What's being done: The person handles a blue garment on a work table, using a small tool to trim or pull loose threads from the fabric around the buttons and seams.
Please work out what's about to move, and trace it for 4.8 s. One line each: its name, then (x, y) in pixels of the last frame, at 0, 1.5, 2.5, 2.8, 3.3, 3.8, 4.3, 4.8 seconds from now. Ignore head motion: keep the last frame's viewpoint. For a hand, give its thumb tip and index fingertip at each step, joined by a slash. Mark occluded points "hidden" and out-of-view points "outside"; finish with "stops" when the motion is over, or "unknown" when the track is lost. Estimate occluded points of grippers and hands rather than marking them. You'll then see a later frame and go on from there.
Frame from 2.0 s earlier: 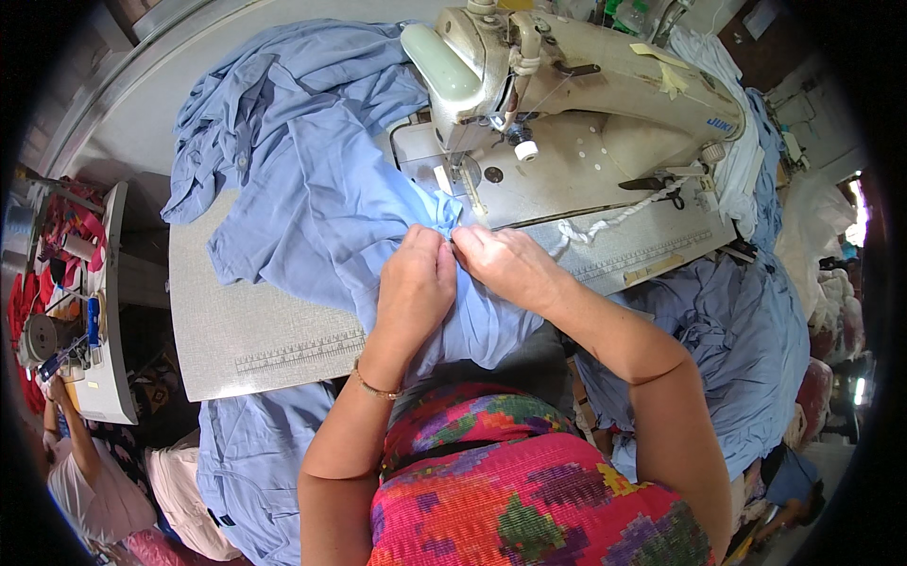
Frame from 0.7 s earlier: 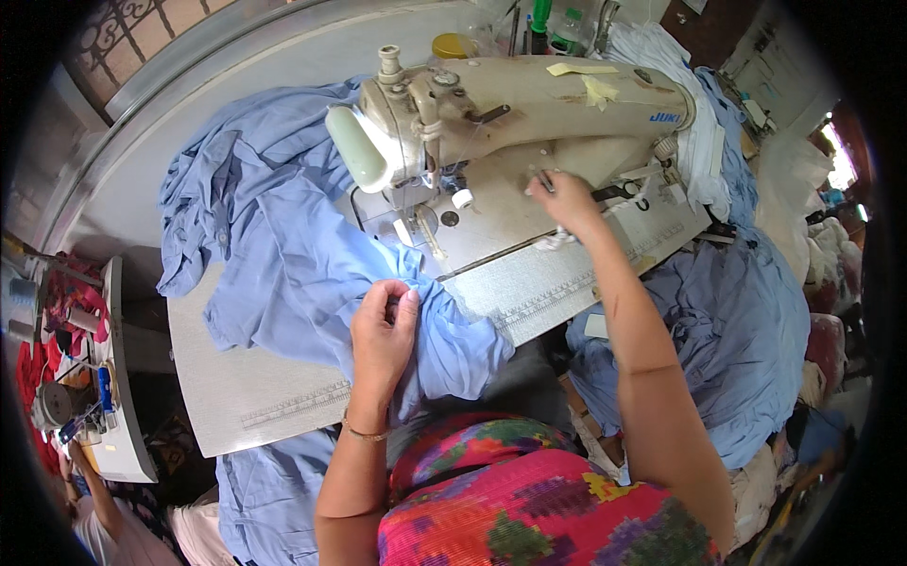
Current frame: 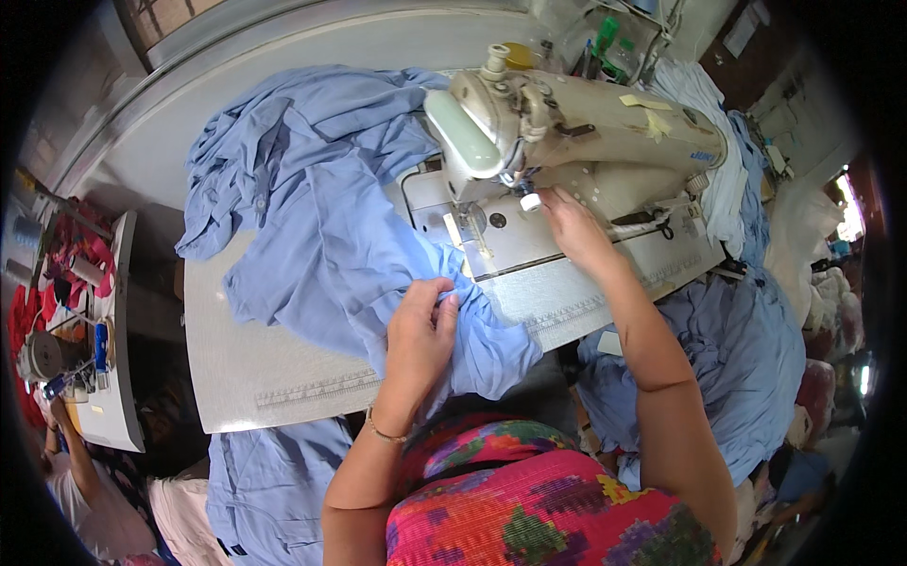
light blue buttoned polo shirt: (361, 276) (326, 259) (326, 260) (327, 263) (347, 267) stops
crumpled light blue shirt: (276, 127) (289, 127) (288, 126) (284, 127) (291, 124) (283, 126) (295, 113) (303, 114)
paper card with blue handwriting: hidden hidden hidden hidden hidden hidden (426, 93) (359, 248)
left hand: (452, 299)/(446, 286) (432, 331)/(426, 305) (428, 324)/(423, 302) (428, 324)/(422, 302) (419, 297)/(415, 269) (436, 106)/(443, 116) (349, 97)/(349, 108) (267, 214)/(277, 203)
right hand: (548, 205)/(540, 193) (416, 123)/(410, 117) (448, 94)/(449, 86) (442, 104)/(428, 87) (486, 130)/(467, 112) (498, 161)/(486, 141) (478, 161)/(469, 142) (474, 137)/(469, 119)

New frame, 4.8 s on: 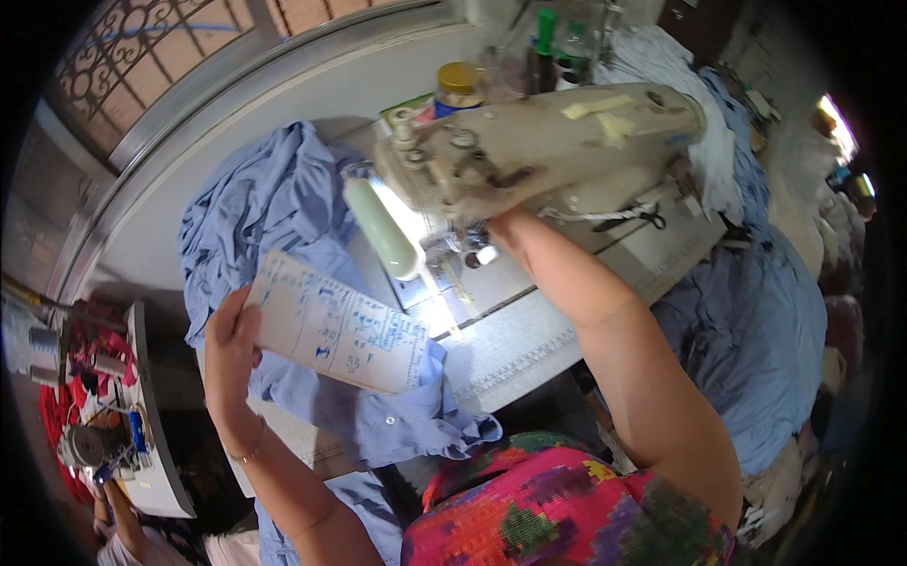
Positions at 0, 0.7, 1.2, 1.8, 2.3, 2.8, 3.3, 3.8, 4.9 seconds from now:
paper card with blue handwriting: (337, 325) (483, 399) (530, 253) (535, 224) (540, 212) (534, 227) (540, 218) (540, 213) (541, 242)
blue thread snips on a white cord: hidden hidden (628, 253) (652, 259) stops
left hand: (249, 310)/(257, 295) (416, 433)/(405, 389) (473, 205)/(474, 192) (529, 256)/(524, 227) (540, 241)/(536, 214) (543, 237)/(528, 205) (545, 236)/(529, 204) (546, 236)/(528, 204) (554, 189)/(550, 187)
right hand: (434, 174)/(425, 156) (577, 284)/(560, 274) (620, 264)/(621, 239) (555, 277)/(557, 249) (563, 249)/(559, 227) (540, 201)/(542, 182) (556, 210)/(555, 188) (557, 232)/(552, 210) (580, 214)/(577, 207)

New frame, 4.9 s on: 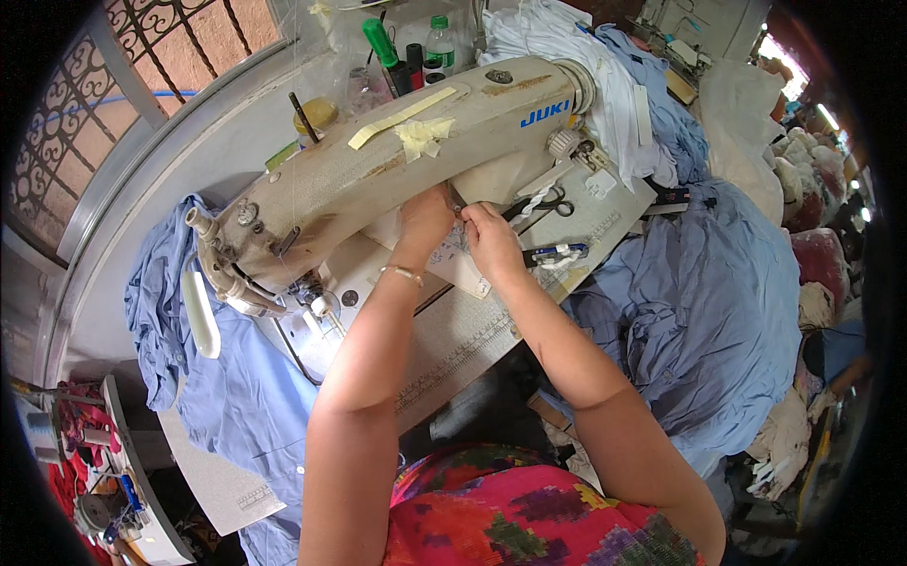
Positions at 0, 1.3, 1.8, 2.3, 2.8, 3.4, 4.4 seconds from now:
paper card with blue handwriting: (446, 255) (444, 250) (442, 245) (439, 247) (432, 247) (439, 253) (416, 261)
left hand: (446, 199)/(443, 197) (432, 179)/(430, 164) (428, 176)/(428, 161) (423, 200)/(426, 188) (408, 176)/(407, 165) (424, 233)/(434, 216) (425, 403)/(420, 367)
right hand: (472, 220)/(468, 214) (483, 220)/(478, 213) (480, 222)/(475, 215) (478, 219)/(474, 216) (473, 219)/(469, 216) (480, 229)/(467, 216) (549, 244)/(549, 218)

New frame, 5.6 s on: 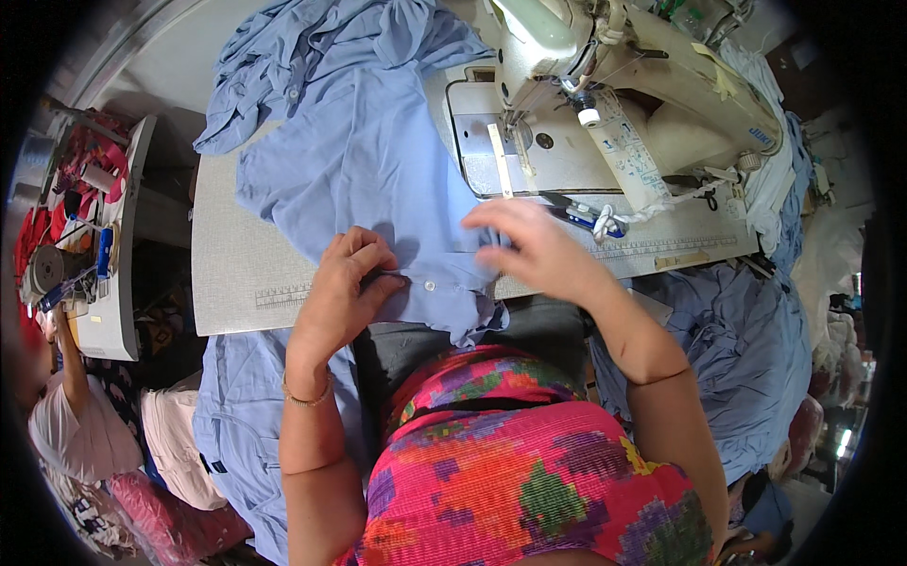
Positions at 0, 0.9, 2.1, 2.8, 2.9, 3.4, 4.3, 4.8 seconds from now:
light blue buttoned polo shirt: (361, 191) (402, 185) (333, 181) (334, 191) (329, 192) (330, 196) (344, 190) (341, 194)
blue thread snips on a white cord: (581, 216) (581, 216) (581, 216) (581, 216) (581, 216) (581, 216) (567, 193) (484, 205)
left hand: (394, 286)/(389, 268) (508, 280)/(485, 237) (434, 209)/(435, 191) (419, 215)/(429, 199) (414, 212)/(422, 194) (435, 216)/(432, 230) (430, 192)/(446, 198) (431, 191)/(450, 204)
right hand: (481, 253)/(475, 219) (480, 163)/(480, 155) (473, 174)/(470, 153) (477, 197)/(462, 159) (478, 189)/(459, 158) (444, 169)/(413, 145) (563, 204)/(554, 180) (484, 212)/(490, 198)

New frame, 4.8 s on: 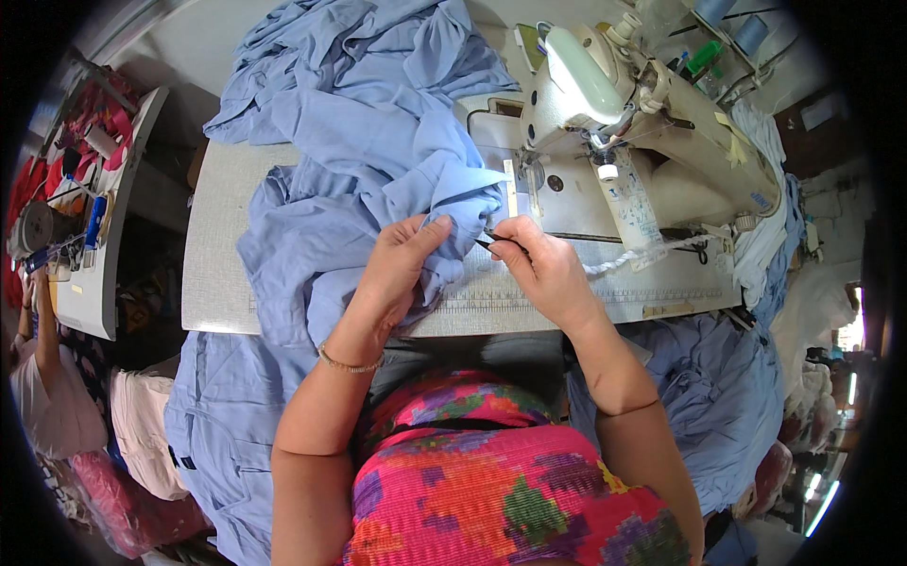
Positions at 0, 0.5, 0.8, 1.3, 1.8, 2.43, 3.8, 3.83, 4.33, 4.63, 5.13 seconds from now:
blue thread snips on a white cord: (496, 242) (491, 238) (490, 236) (489, 237) (489, 238) (484, 235) (518, 261) (515, 260) (512, 249) (511, 251) (502, 235)
left hand: (445, 219)/(460, 234) (449, 217)/(462, 232) (450, 219)/(463, 234) (457, 231)/(462, 238) (456, 231)/(462, 237) (458, 234)/(461, 241) (462, 257)/(455, 237) (461, 257)/(455, 238) (454, 265)/(457, 258) (456, 263)/(455, 259) (459, 250)/(462, 266)
right hand: (493, 247)/(500, 234) (489, 243)/(496, 228) (488, 241)/(495, 227) (487, 241)/(496, 228) (488, 242)/(496, 229) (483, 239)/(489, 230) (477, 247)/(475, 244) (476, 249)/(474, 246) (475, 260)/(472, 252) (472, 259)/(470, 253) (473, 237)/(471, 230)

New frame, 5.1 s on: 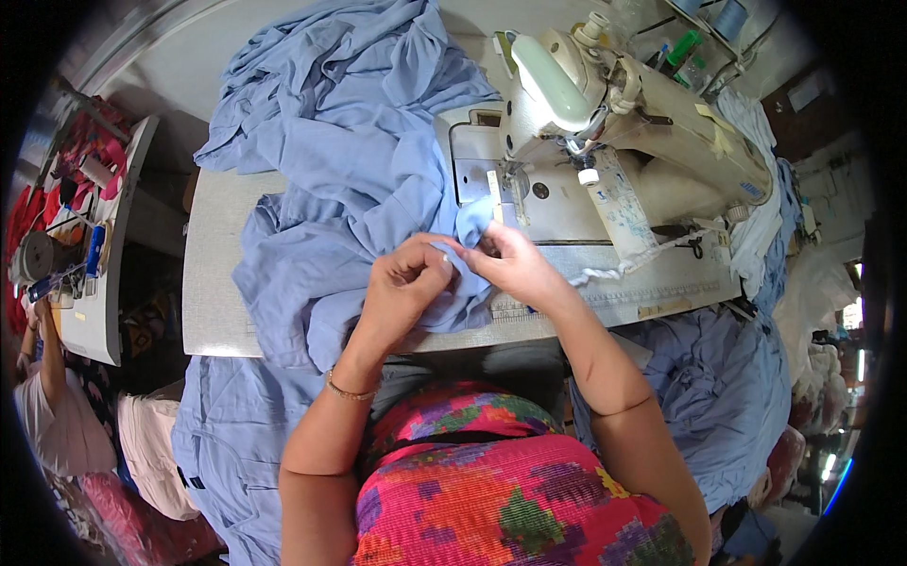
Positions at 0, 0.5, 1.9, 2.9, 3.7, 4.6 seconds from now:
blue thread snips on a white cord: (488, 248) (474, 253) (463, 257) (458, 260) stops
left hand: (446, 266)/(450, 281) (444, 263)/(452, 267) (449, 263)/(447, 263) (446, 264)/(441, 267) stops
right hand: (459, 251)/(458, 244) (480, 270)/(475, 249) (465, 273)/(465, 252) (469, 272)/(470, 265) (463, 272)/(463, 261) (467, 272)/(469, 268)

